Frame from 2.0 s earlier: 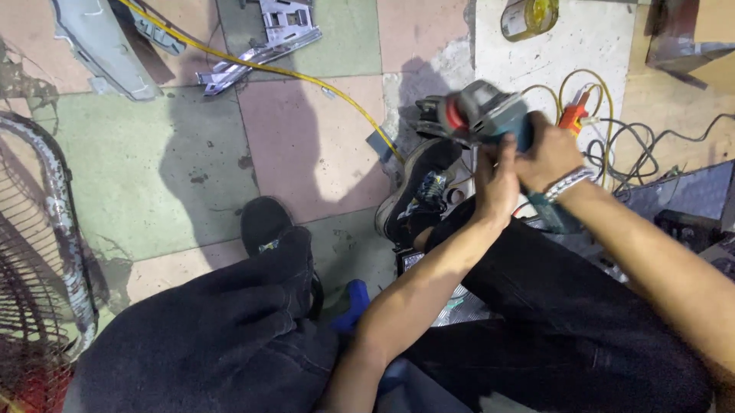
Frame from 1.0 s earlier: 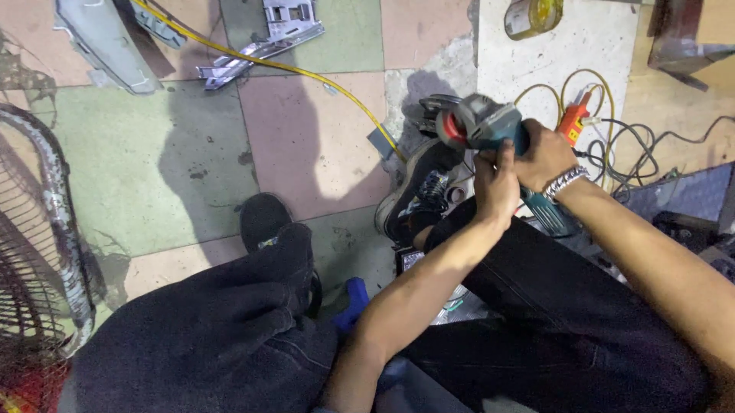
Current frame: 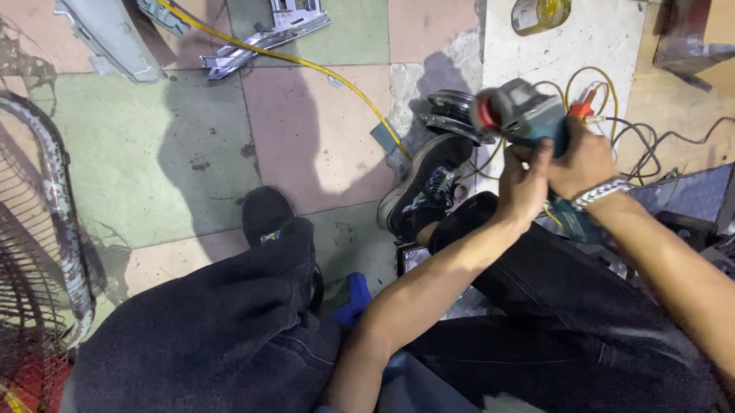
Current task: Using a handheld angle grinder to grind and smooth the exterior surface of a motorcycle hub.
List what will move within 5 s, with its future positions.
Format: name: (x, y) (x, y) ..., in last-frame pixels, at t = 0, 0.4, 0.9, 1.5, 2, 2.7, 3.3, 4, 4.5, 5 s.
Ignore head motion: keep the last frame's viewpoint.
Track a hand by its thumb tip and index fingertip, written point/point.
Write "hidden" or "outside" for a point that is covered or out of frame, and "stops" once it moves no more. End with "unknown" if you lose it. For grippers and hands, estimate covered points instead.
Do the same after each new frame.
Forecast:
teal angle grinder with red wheel: (544, 135) (552, 164) (530, 157) (490, 181) (492, 173) (494, 177) (478, 175) (498, 170) stops
left hand: (546, 146)/(534, 159) (557, 174)/(541, 186) (555, 169)/(523, 177) (520, 176)/(483, 186) (507, 168)/(491, 181) (500, 176)/(489, 187) (482, 176)/(463, 172) (532, 152)/(493, 165) (524, 162)/(492, 164) (533, 166)/(500, 179)
right hand: (523, 148)/(561, 145) (537, 180)/(565, 165) (529, 174)/(539, 163) (492, 180)/(488, 184) (486, 174)/(494, 172) (493, 181)/(502, 174) (488, 178)/(496, 166) (492, 170)/(495, 171) (506, 168)/(504, 169) (502, 173)/(502, 172)

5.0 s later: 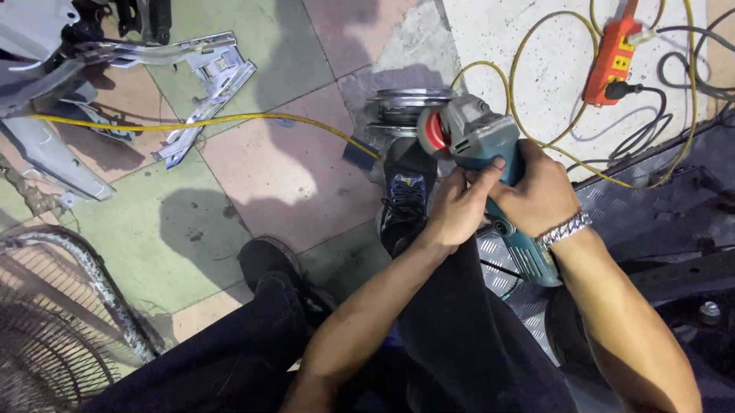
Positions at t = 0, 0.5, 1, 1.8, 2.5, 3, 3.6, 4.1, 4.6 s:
teal angle grinder with red wheel: (494, 164) (491, 160) (488, 157) (473, 155) (494, 163) (513, 166) stops
left hand: (516, 162)/(500, 170) (505, 160)/(487, 171) (507, 153)/(482, 164) (479, 151)/(465, 165) (512, 167)/(491, 175) (543, 162)/(516, 178) stops
right hand: (498, 163)/(510, 154) (494, 162)/(505, 149) (489, 168)/(505, 142) (471, 161)/(485, 139) (496, 168)/(510, 154) (518, 162)/(526, 161) stops

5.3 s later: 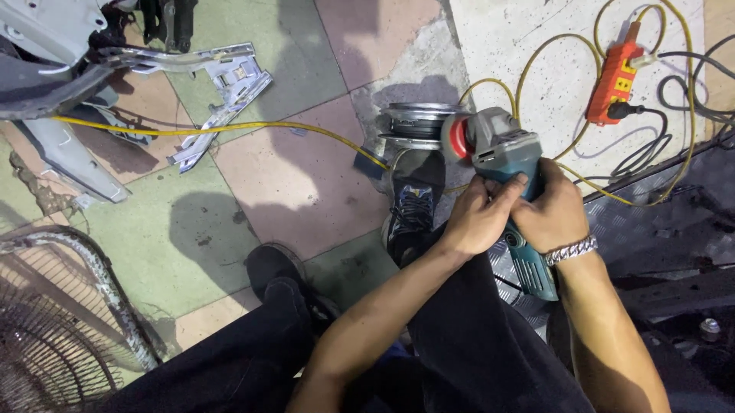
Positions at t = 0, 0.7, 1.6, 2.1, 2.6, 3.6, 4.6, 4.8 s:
teal angle grinder with red wheel: (514, 177) (538, 216) (532, 213) (532, 205) (507, 191) (516, 174) (522, 184) (526, 177)
metal motorcycle wheel hub: (420, 126) (459, 114) (462, 116) (459, 117) (445, 130) stops
left hand: (533, 183)/(506, 191) (453, 136)/(437, 87) (428, 111)/(439, 91) (417, 121)/(418, 90) (520, 188)/(496, 204) (529, 165)/(516, 178) (541, 180)/(525, 191) (540, 181)/(520, 200)
right hand: (518, 182)/(529, 171) (519, 212)/(538, 211) (519, 216)/(545, 204) (515, 209)/(542, 195) (500, 198)/(520, 180) (521, 170)/(530, 162) (522, 188)/(542, 168) (526, 184)/(547, 167)

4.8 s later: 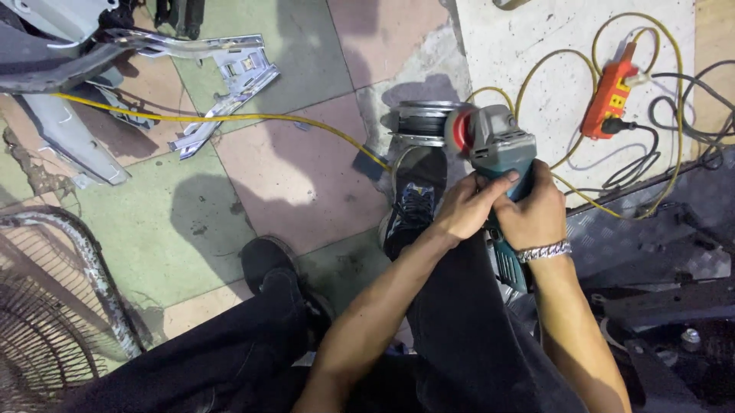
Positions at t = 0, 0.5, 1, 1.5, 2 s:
teal angle grinder with red wheel: (505, 174) (505, 171) (503, 170) (523, 187) (521, 177)
left hand: (519, 177)/(499, 198) (527, 168)/(509, 188) (529, 158)/(511, 176) (559, 184)/(527, 205) (555, 176)/(524, 198)
right hand: (505, 181)/(525, 167) (504, 178)/(522, 162) (500, 175)/(518, 159) (532, 178)/(536, 178) (528, 169)/(533, 165)

